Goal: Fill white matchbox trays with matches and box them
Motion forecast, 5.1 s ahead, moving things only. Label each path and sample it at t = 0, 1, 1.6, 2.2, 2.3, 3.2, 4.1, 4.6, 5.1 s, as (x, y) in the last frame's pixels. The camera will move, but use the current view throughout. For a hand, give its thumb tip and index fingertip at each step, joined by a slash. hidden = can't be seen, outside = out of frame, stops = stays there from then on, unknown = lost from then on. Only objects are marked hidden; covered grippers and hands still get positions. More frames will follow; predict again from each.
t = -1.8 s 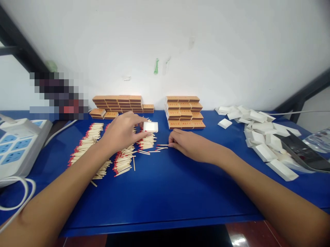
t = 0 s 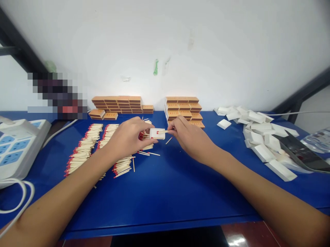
white matchbox tray: (157, 134) (152, 125) (152, 126) (151, 125) (151, 126) (152, 125) (153, 127) (154, 130) (160, 136)
small bunch of red-tipped matches: hidden hidden hidden (152, 154) (151, 155) (151, 154) (160, 149) (161, 141) (161, 138)
left hand: (156, 141)/(154, 132) (152, 131)/(147, 125) (151, 131)/(146, 127) (150, 131)/(146, 126) (151, 131)/(146, 126) (151, 131)/(147, 126) (152, 134)/(149, 127) (153, 136)/(150, 128) (161, 144)/(159, 134)
right hand: (169, 130)/(169, 132) (170, 142)/(171, 145) (158, 143)/(157, 145) (157, 154)/(158, 156) (157, 152)/(159, 155) (154, 154)/(159, 158) (164, 150)/(168, 153) (168, 140)/(169, 143) (166, 135)/(166, 136)

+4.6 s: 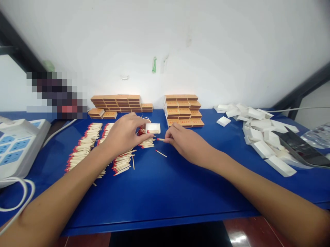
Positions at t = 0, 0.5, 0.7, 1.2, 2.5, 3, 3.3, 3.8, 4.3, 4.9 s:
white matchbox tray: (153, 128) (159, 134) (155, 127) (151, 123) (158, 134) (158, 133) (156, 128) (156, 129) (147, 119) (148, 120)
left hand: (152, 134)/(150, 126) (160, 142)/(158, 132) (155, 135)/(151, 125) (150, 129)/(147, 122) (157, 141)/(156, 131) (161, 141)/(159, 131) (157, 134)/(154, 127) (155, 136)/(153, 128) (149, 124)/(144, 121) (147, 125)/(143, 124)
right hand: (167, 138)/(168, 141) (165, 133)/(165, 134) (163, 139)/(167, 138) (152, 149)/(152, 148) (165, 130)/(165, 132) (161, 133)/(164, 134) (159, 136)/(162, 138) (163, 131)/(164, 134) (153, 142)/(154, 140) (150, 140)/(152, 141)

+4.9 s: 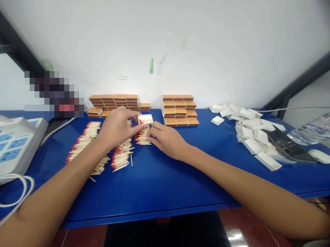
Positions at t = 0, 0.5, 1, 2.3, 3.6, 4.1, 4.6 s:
white matchbox tray: (145, 119) (146, 123) (147, 124) (156, 132) (147, 121) (147, 121) (148, 124)
small bunch of red-tipped matches: hidden hidden hidden hidden (143, 151) (148, 149) (155, 137)
left hand: (145, 124)/(141, 123) (149, 127)/(142, 125) (149, 128)/(144, 123) (157, 138)/(153, 131) (148, 127)/(144, 122) (147, 127)/(142, 125) (149, 130)/(145, 123)
right hand: (147, 138)/(149, 140) (159, 133)/(161, 136) (162, 136)/(164, 139) (164, 128)/(166, 132) (146, 152)/(150, 151) (153, 146)/(155, 147) (159, 136)/(162, 140)

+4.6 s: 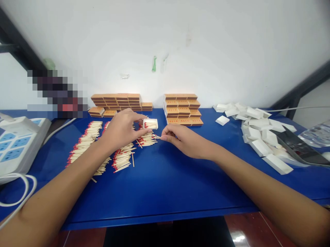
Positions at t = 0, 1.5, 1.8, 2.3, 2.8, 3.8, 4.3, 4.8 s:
white matchbox tray: (151, 123) (155, 128) (154, 127) (154, 128) (158, 133) (161, 136) (151, 122) (150, 122)
small bunch of red-tipped matches: (157, 137) (171, 123) (177, 143) (172, 150) (166, 123) hidden hidden hidden
left hand: (151, 130)/(147, 123) (156, 136)/(151, 127) (154, 134)/(149, 125) (155, 135)/(150, 125) (158, 141)/(154, 132) (163, 144)/(160, 134) (152, 128)/(147, 120) (151, 127)/(147, 121)
right hand: (162, 136)/(164, 141) (173, 124)/(179, 130) (176, 145)/(187, 150) (175, 151)/(182, 155) (168, 125)/(172, 128) (165, 128)/(169, 131) (162, 153)/(166, 149) (154, 149)/(154, 150)

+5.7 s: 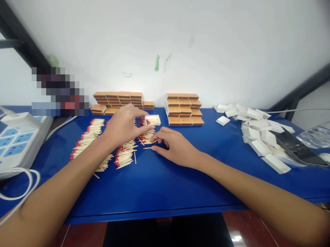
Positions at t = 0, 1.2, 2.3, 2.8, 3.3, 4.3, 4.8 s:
right hand: (154, 147)/(153, 145) (160, 147)/(162, 150) (157, 147)/(157, 147) stops

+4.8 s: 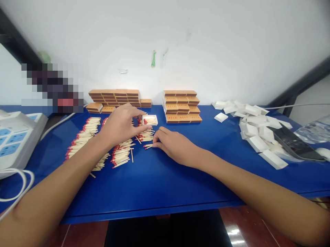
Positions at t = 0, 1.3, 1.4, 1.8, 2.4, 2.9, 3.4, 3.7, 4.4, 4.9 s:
white matchbox tray: (150, 120) (158, 127) (155, 123) (148, 114) (148, 115) (148, 117) stops
small bunch of red-tipped matches: (148, 146) (158, 126) hidden hidden hidden hidden hidden hidden hidden hidden
left hand: (151, 125)/(146, 120) (160, 134)/(155, 125) (157, 130)/(152, 121) (148, 120)/(144, 113) (149, 121)/(143, 117) (150, 121)/(145, 117) (149, 123)/(145, 117) stops
right hand: (154, 144)/(156, 145) (165, 126)/(166, 126) (164, 124)/(165, 125) (138, 146)/(145, 143) (154, 143)/(156, 144) (153, 141)/(153, 143) (154, 140)/(156, 142) (150, 147)/(152, 143) (150, 146)/(153, 147) (153, 143)/(155, 143)

